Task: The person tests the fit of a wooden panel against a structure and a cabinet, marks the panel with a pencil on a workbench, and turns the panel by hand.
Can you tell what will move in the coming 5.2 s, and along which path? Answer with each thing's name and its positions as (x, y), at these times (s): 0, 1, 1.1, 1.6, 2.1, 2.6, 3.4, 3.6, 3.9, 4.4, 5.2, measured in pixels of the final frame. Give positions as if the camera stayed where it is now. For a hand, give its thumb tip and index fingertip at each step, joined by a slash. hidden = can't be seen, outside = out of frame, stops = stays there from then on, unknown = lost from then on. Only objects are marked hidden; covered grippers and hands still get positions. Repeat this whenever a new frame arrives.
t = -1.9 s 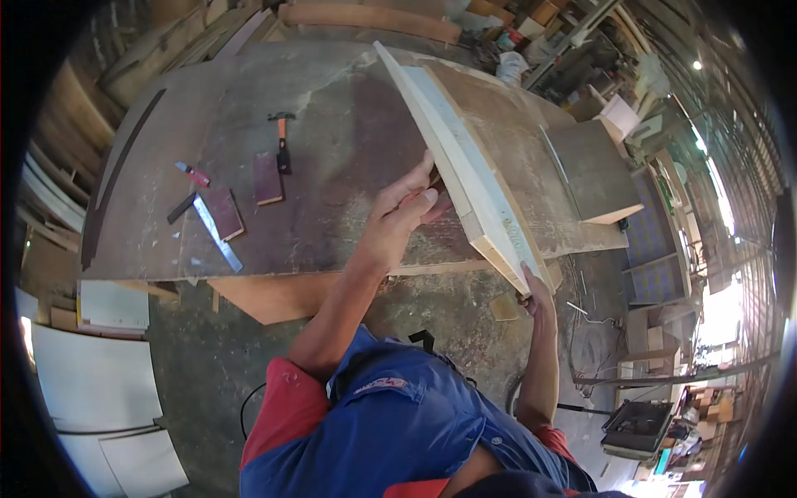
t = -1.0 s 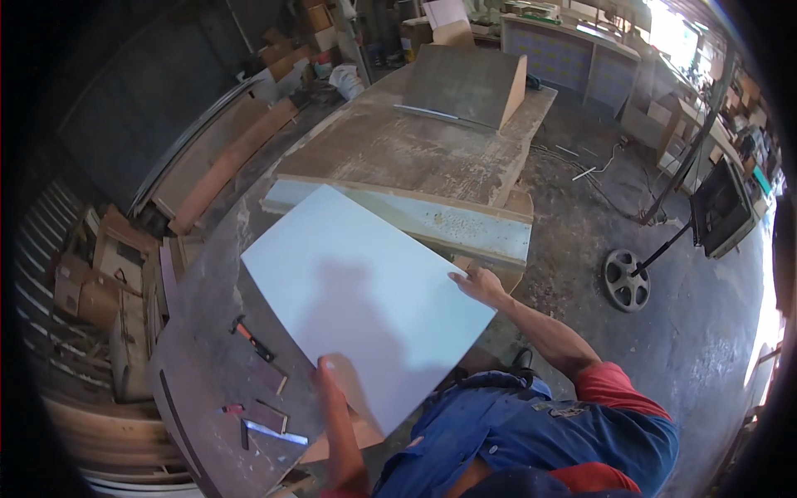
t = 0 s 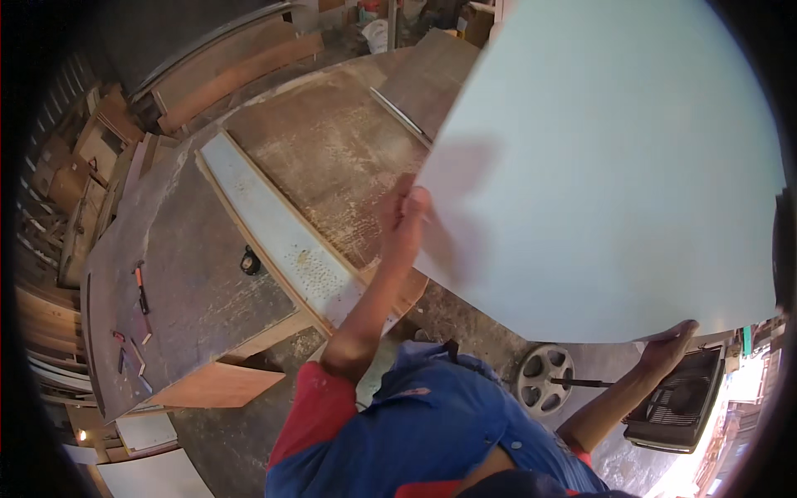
white laminated wooden panel: (604, 187) (579, 114) (572, 107) (565, 119) (572, 151) (557, 139) (541, 101) (542, 102) (531, 100) (529, 104) (526, 110)
thin wooden offcut strip: (400, 116) (400, 116) (400, 116) (400, 116) (384, 144) (273, 155) (281, 153) stops
left hand: (419, 188)/(427, 188) (350, 184)/(348, 184) (321, 168)/(322, 171) (349, 84)/(345, 88) (356, 96)/(350, 95) (257, 75)/(248, 77) (532, 198)/(505, 164) (519, 212)/(503, 173) (507, 206)/(488, 168) (499, 180)/(470, 161) (464, 146)/(434, 149)
right hand: (694, 320)/(687, 304) (640, 167)/(635, 168) (632, 159)/(628, 161) (625, 156)/(629, 167) (640, 148)/(638, 160) (631, 154)/(629, 172) (593, 113)/(585, 116) (580, 120)/(587, 112) (577, 114)/(576, 113) (568, 114)/(567, 113) (566, 129)/(566, 129)

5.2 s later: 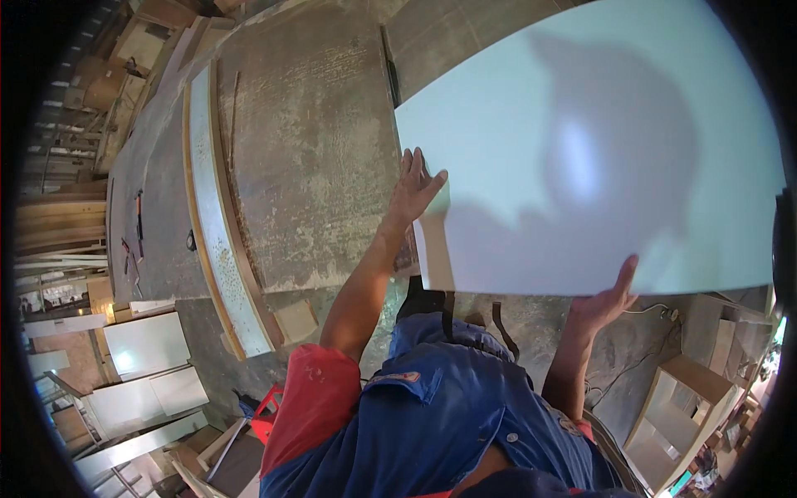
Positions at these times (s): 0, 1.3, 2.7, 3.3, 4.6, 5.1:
white laminated wooden panel: (585, 162) (596, 153) (597, 127) (591, 92) (581, 58) (574, 64)
left hand: (447, 171)/(414, 150) (456, 270)/(441, 192) (449, 242)/(435, 178) (447, 220)/(433, 156) (444, 187)/(439, 149) (445, 198)/(439, 164)
right hand: (623, 255)/(629, 245) (651, 218)/(660, 211) (647, 182)/(658, 171) (640, 145)/(649, 138) (698, 90)/(704, 87) (700, 100)/(702, 95)

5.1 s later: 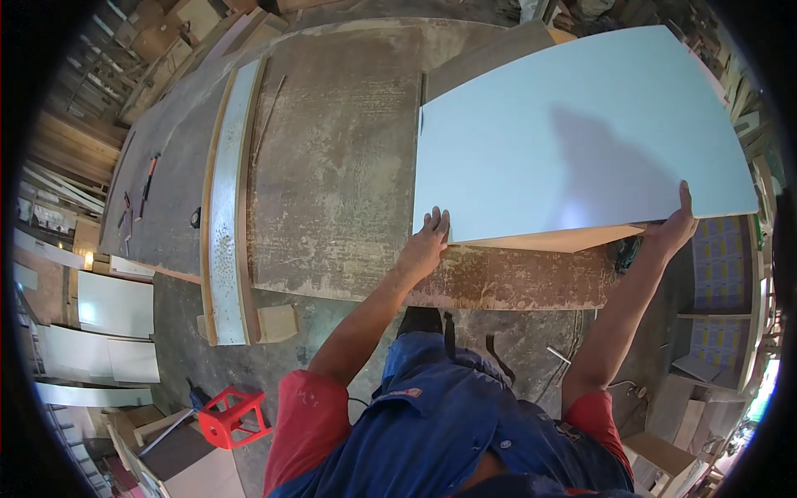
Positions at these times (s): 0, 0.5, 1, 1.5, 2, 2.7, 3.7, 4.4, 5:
white laminated wooden panel: (579, 139) (582, 132) (576, 109) (568, 107) (556, 96) (550, 85) (539, 72) (530, 67) (527, 58)
left hand: (443, 240)/(445, 208) (445, 227)/(447, 196) (440, 201)/(448, 173) (469, 195)/(472, 169) (470, 180)/(475, 152) (469, 162)/(475, 139) (466, 145)/(473, 124) (468, 138)/(471, 118) (465, 126)/(470, 108)
right hand: (684, 177)/(688, 173) (682, 162)/(687, 161) (669, 130)/(676, 130) (670, 127)/(674, 126) (664, 109)/(671, 110) (659, 93)/(665, 95) (657, 74)/(660, 81) (653, 66)/(658, 71) (644, 56)/(648, 59)

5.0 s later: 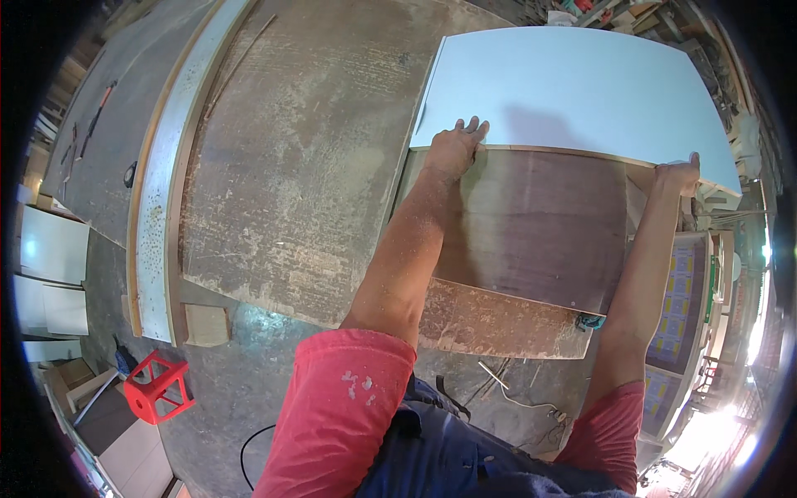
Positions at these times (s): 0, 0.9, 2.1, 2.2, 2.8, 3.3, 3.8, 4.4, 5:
white laminated wooden panel: (575, 93) (577, 81) (478, 421) (268, 432) (86, 423) (87, 396) (80, 363) (59, 335) (75, 319)
left hand: (473, 139)/(486, 120) (472, 127)/(485, 105) (255, 394)/(274, 381) (162, 430)/(168, 405) unknown
right hand: (692, 149)/(692, 152) (695, 138)/(693, 139) (665, 422)/(664, 399) (652, 402)/(648, 369) (80, 272)/(87, 258) (117, 289)/(121, 292) (125, 278)/(129, 280) (105, 290)/(105, 286) (144, 258)/(147, 264)

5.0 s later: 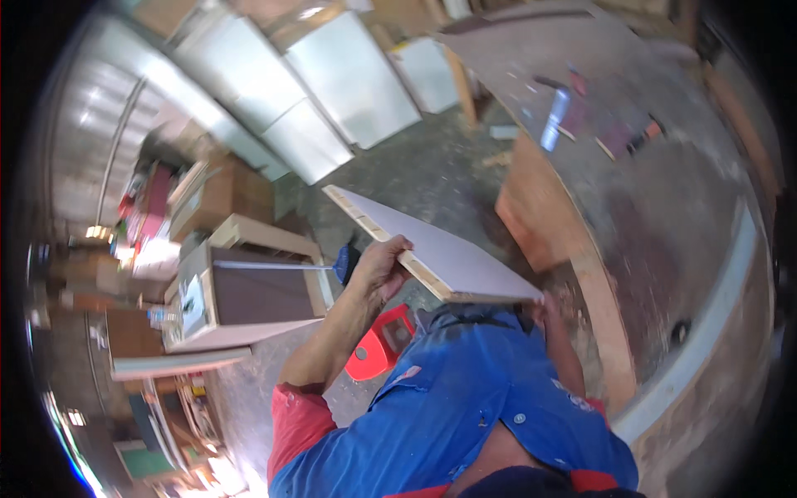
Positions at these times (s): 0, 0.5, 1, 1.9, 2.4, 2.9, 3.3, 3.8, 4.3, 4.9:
white laminated wooden panel: (438, 255) (483, 225) (517, 207) (582, 260) stops
thin wooden offcut strip: hidden hidden hidden hidden (705, 463) (705, 463) (705, 463) (705, 463) (713, 398) (727, 403)
left hand: (440, 230)/(440, 223) (489, 221)/(479, 207) (549, 224)/(542, 211) unknown
right hand: (556, 303)/(549, 306) (575, 361)/(571, 361) (501, 407)/(501, 406) (470, 455)/(464, 450) (464, 495)/(463, 487) outside outside outside outside outside

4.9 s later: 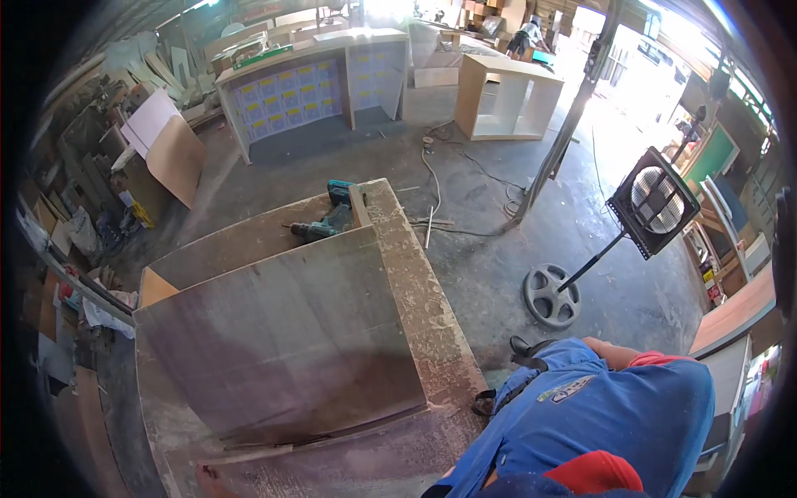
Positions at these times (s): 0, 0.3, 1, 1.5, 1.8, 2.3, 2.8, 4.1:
thin wooden offcut strip: (249, 456) (272, 493) (465, 306) (502, 255) (502, 255) (502, 255) hidden hidden
right hand: (568, 355)/(572, 354) (536, 347)/(540, 355) (580, 342)/(575, 349) (615, 372)/(595, 382) (671, 300)/(660, 298) (637, 377)/(633, 383) (644, 373)/(640, 376) (690, 330)/(688, 331)

